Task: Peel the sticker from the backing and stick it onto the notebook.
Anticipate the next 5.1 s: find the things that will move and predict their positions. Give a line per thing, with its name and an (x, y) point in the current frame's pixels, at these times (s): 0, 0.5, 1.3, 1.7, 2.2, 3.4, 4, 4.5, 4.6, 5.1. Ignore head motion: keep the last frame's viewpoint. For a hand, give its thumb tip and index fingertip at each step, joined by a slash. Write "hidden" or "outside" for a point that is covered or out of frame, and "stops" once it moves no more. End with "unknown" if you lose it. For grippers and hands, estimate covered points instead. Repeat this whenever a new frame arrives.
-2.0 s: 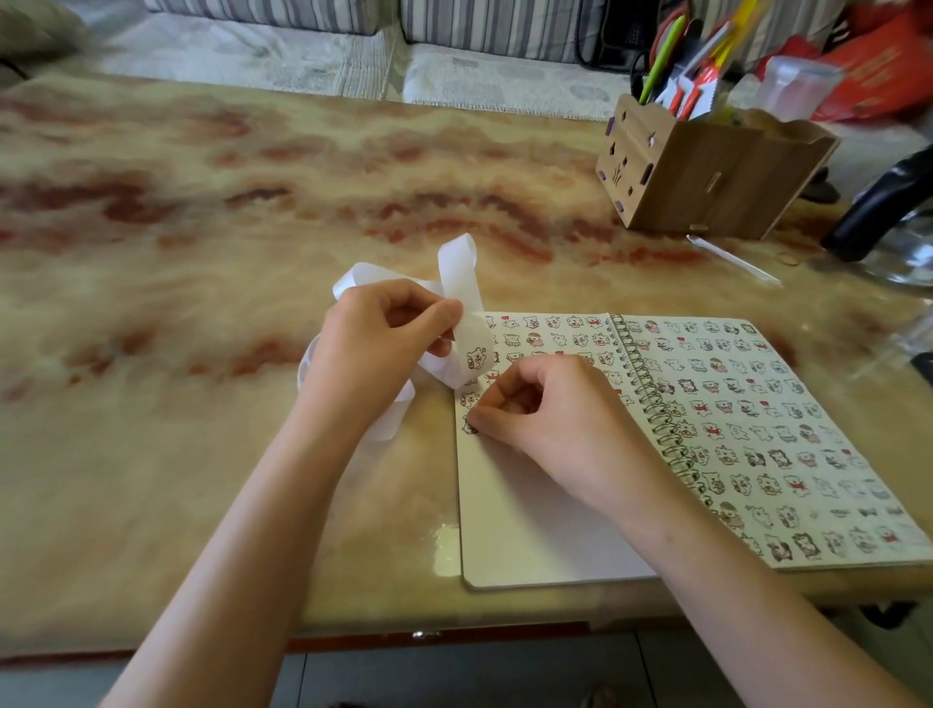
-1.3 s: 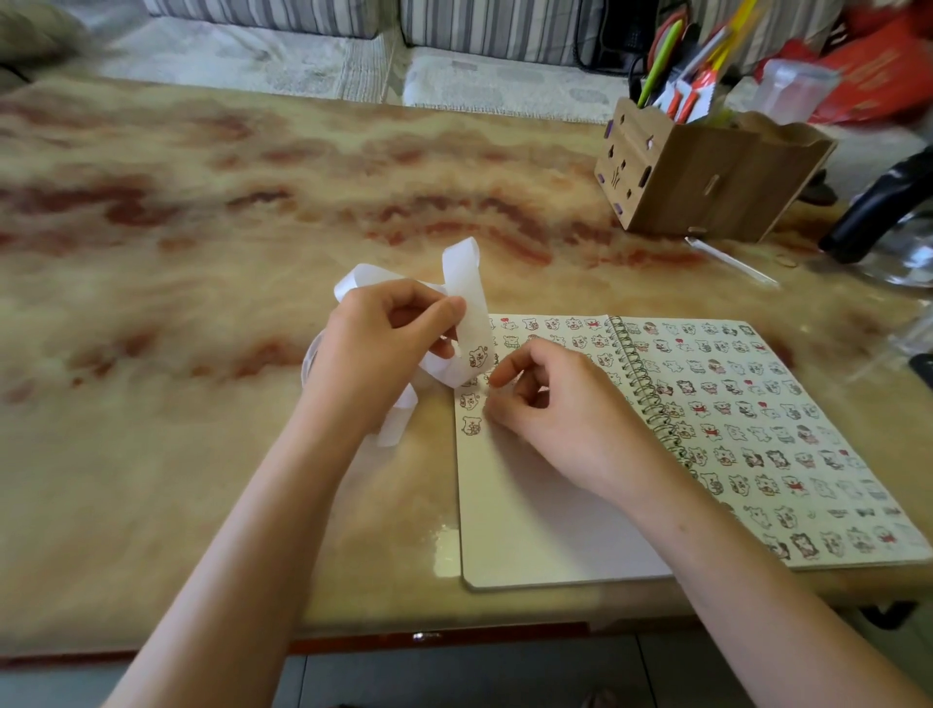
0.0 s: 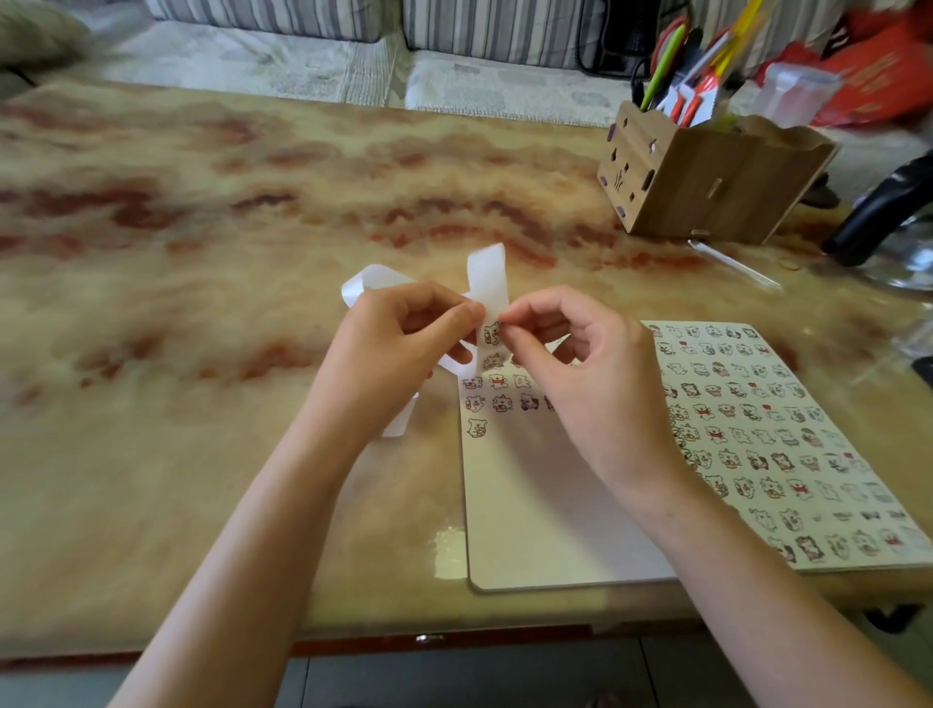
white sticker backing strip: (490, 296) (486, 296) (475, 304) (472, 305) (472, 307) (475, 305) (480, 297) (487, 294) (488, 296) (494, 306)
small cartoon sticker: (491, 333) (490, 339) (502, 351) (506, 422) stops
small cartoon sticker: (493, 362) (487, 366) (479, 361) (478, 360) (478, 360) (482, 359) (486, 343) (497, 334) (497, 336) (494, 345)
left hand: (476, 306)/(483, 326) (481, 306)/(488, 324) (453, 302)/(466, 322) (452, 300)/(465, 323) (452, 301)/(465, 324) (453, 301)/(466, 325) (454, 285)/(467, 315) (487, 307)/(491, 323) (490, 308)/(491, 324) (481, 315)/(486, 329)
right hand: (502, 331)/(500, 324) (497, 332)/(495, 325) (505, 345)/(510, 345) (505, 420)/(506, 418) (500, 424)/(503, 423) (512, 403)/(516, 398) (491, 341)/(509, 317) (502, 329)/(501, 319) (504, 330)/(502, 323) (499, 340)/(500, 338)

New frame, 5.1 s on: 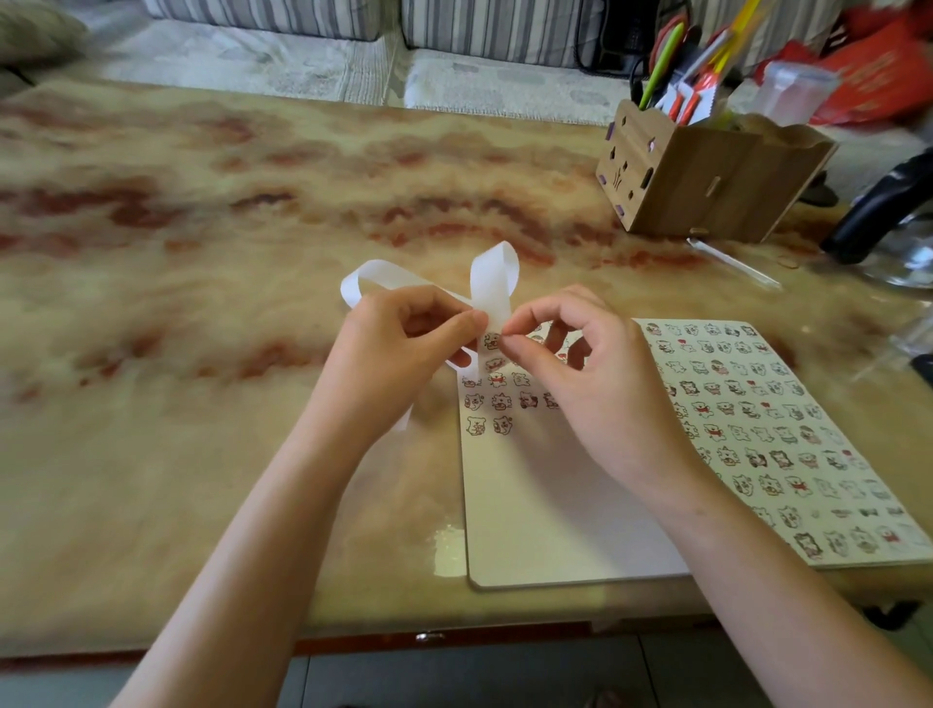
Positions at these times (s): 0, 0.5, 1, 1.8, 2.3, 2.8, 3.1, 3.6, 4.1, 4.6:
small cartoon sticker: (493, 343) (535, 398) (532, 421) stops
small cartoon sticker: (494, 363) (486, 357) (487, 358) (489, 359) (491, 356) (495, 345) (504, 328) (507, 333) (510, 336) (508, 345)
left hand: (481, 313)/(485, 327) (462, 306)/(470, 322) (462, 305)/(470, 321) (464, 305)/(471, 323) (465, 306)/(473, 324) (466, 289)/(476, 315) (484, 288)/(492, 325) (500, 309)/(503, 326) (505, 314)/(508, 328) (497, 317)/(501, 340)
right hand: (498, 338)/(499, 336) (533, 396)/(537, 397) (527, 418)/(532, 418) (518, 413)/(544, 390) (533, 399)/(544, 393) (498, 344)/(512, 326) (511, 327)/(521, 311) (517, 329)/(512, 324) (516, 330)/(516, 323) (511, 341)/(519, 340)

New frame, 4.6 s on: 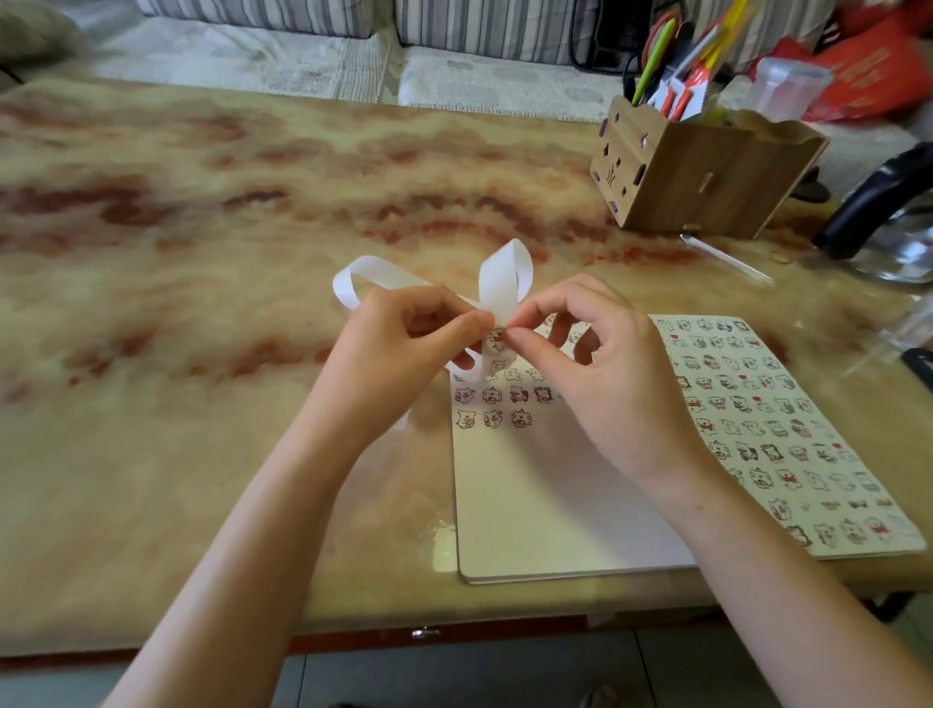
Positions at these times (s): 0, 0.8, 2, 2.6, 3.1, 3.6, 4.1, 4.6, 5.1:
white sticker backing strip: (497, 302) (480, 307) (480, 307) (485, 308) (487, 303) (496, 304) (493, 302) (496, 310) (478, 307)
small cartoon sticker: (499, 340) (556, 397) (548, 418) stops
small cartoon sticker: (496, 365) (488, 362) (486, 361) (492, 362) (494, 346) (505, 339) (506, 341) (500, 349) (579, 392)
left hand: (489, 313)/(492, 336) (467, 309)/(474, 333) (464, 308)/(474, 332) (469, 308)/(479, 333) (467, 295)/(475, 316) (494, 321)/(498, 340) (496, 323)/(500, 341) (483, 319)/(487, 339) (461, 310)/(471, 332)
right hand: (503, 337)/(510, 335) (552, 395)/(559, 396) (534, 413)/(551, 412) (526, 411)/(559, 389) (503, 334)/(518, 319) (509, 326)/(511, 321) (511, 333)/(509, 328) (504, 342)/(508, 343) (573, 393)/(578, 389)

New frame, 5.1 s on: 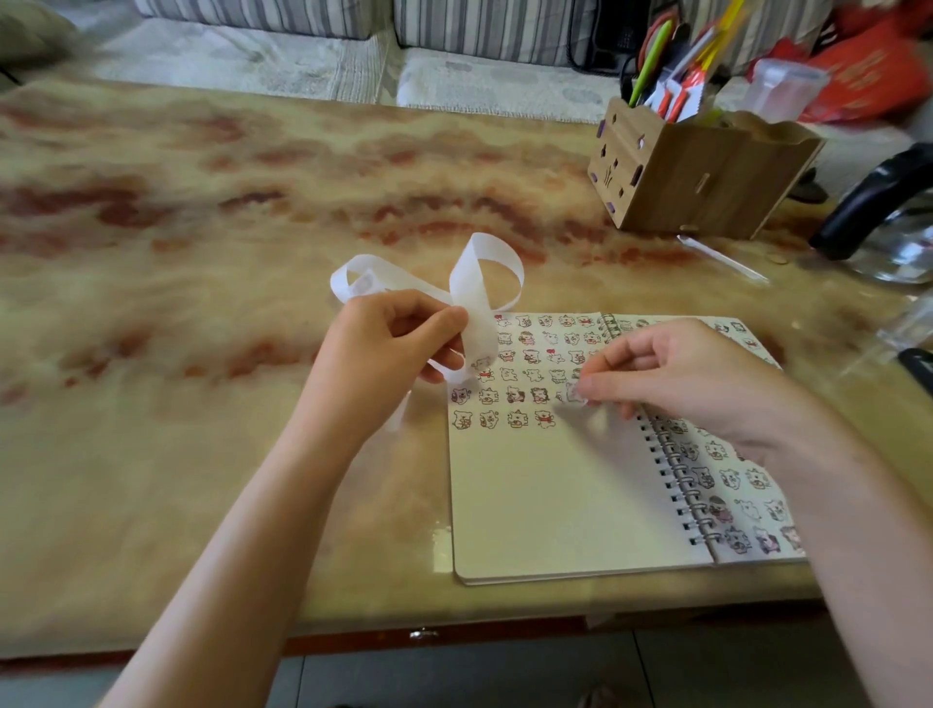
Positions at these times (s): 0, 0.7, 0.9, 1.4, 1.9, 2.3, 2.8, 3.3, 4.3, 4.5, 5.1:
white sticker backing strip: (474, 308) (476, 309) (476, 309) (478, 309) (480, 309) (479, 304) (495, 307) (496, 306) (492, 319) stops
small cartoon sticker: (574, 393) (573, 415) stops
small cartoon sticker: (483, 363) (485, 364) (485, 364) (485, 365) (487, 363) (491, 352) (499, 341) (505, 340) (509, 338) (591, 350) (603, 415)
left hand: (457, 311)/(468, 333) (458, 313)/(469, 335) (458, 313)/(469, 335) (460, 312)/(470, 334) (463, 312)/(473, 334) (460, 300)/(471, 321) (483, 302)/(492, 334) (497, 325)/(499, 334) (476, 317)/(484, 337) stops
right hand: (569, 394)/(574, 390) (561, 412)/(567, 411) (561, 414)/(567, 412) (549, 414)/(570, 403) (549, 403)/(574, 390) (521, 332)/(529, 333) (502, 334)/(506, 325) (509, 334)/(512, 325) (509, 333)/(519, 336) (584, 346)/(587, 342) (590, 406)/(598, 410)

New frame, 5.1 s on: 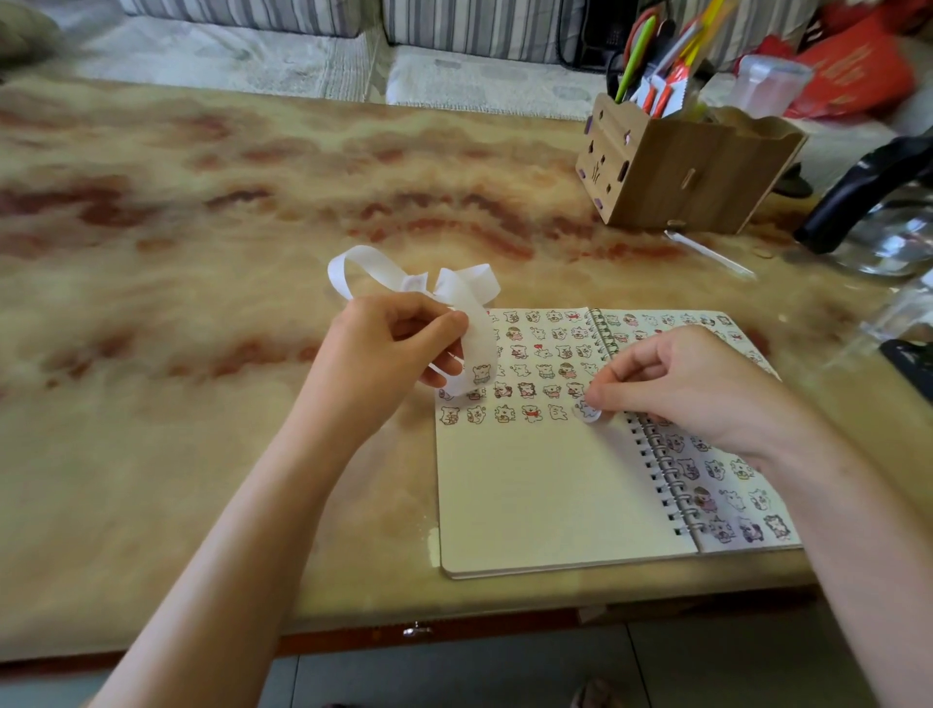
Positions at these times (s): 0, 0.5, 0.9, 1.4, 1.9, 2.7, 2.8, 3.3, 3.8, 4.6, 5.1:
small cartoon sticker: (481, 374) (481, 374) (483, 374) (486, 374) (490, 355) (504, 348) (506, 348) (506, 349) (505, 349) (502, 348) (598, 371)
left hand: (455, 314)/(469, 336) (455, 316)/(469, 338) (457, 317)/(471, 337) (460, 315)/(473, 337) (462, 299)/(473, 322) (498, 324)/(492, 351) (500, 328)/(494, 350) (495, 329)/(493, 349) (493, 330)/(496, 348) (486, 326)/(489, 344) (477, 340)/(477, 358)
right hand: (576, 400)/(584, 405) (571, 403)/(583, 408) (564, 404)/(592, 380) (568, 408)/(593, 395) (516, 342)/(522, 328) (509, 342)/(507, 333) (512, 341)/(510, 332) (514, 345)/(513, 338) (516, 339)/(514, 335) (507, 339)/(513, 337) (590, 369)/(596, 369)

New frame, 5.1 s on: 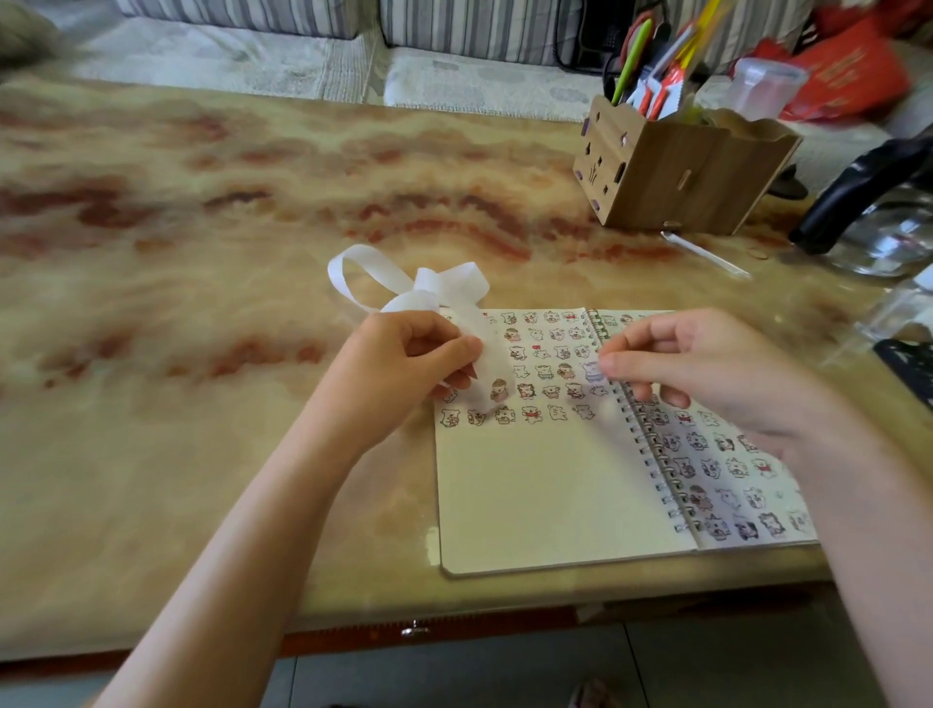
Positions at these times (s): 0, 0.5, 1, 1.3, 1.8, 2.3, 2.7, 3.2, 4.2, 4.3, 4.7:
small cartoon sticker: (595, 371) (605, 404) (607, 412) (606, 411) (607, 410) (605, 410) (605, 410) (605, 411) (605, 411) (605, 411) hidden
left hand: (474, 340)/(475, 358) (466, 345)/(467, 360) (463, 345)/(464, 363) (465, 345)/(466, 364) (463, 345)/(464, 364) (463, 346)/(464, 365) (461, 344)/(463, 361) (461, 346)/(462, 363) (459, 339)/(460, 359) (457, 330)/(459, 351) (452, 310)/(463, 328)
right hand: (587, 369)/(592, 368) (593, 392)/(605, 395) (595, 400)/(602, 403) (596, 399)/(603, 401) (601, 401)/(602, 402) (599, 400)/(600, 400) (589, 404)/(610, 388) (605, 396)/(614, 373) (594, 344)/(610, 328) (573, 323)/(577, 317) (482, 358)/(485, 335)

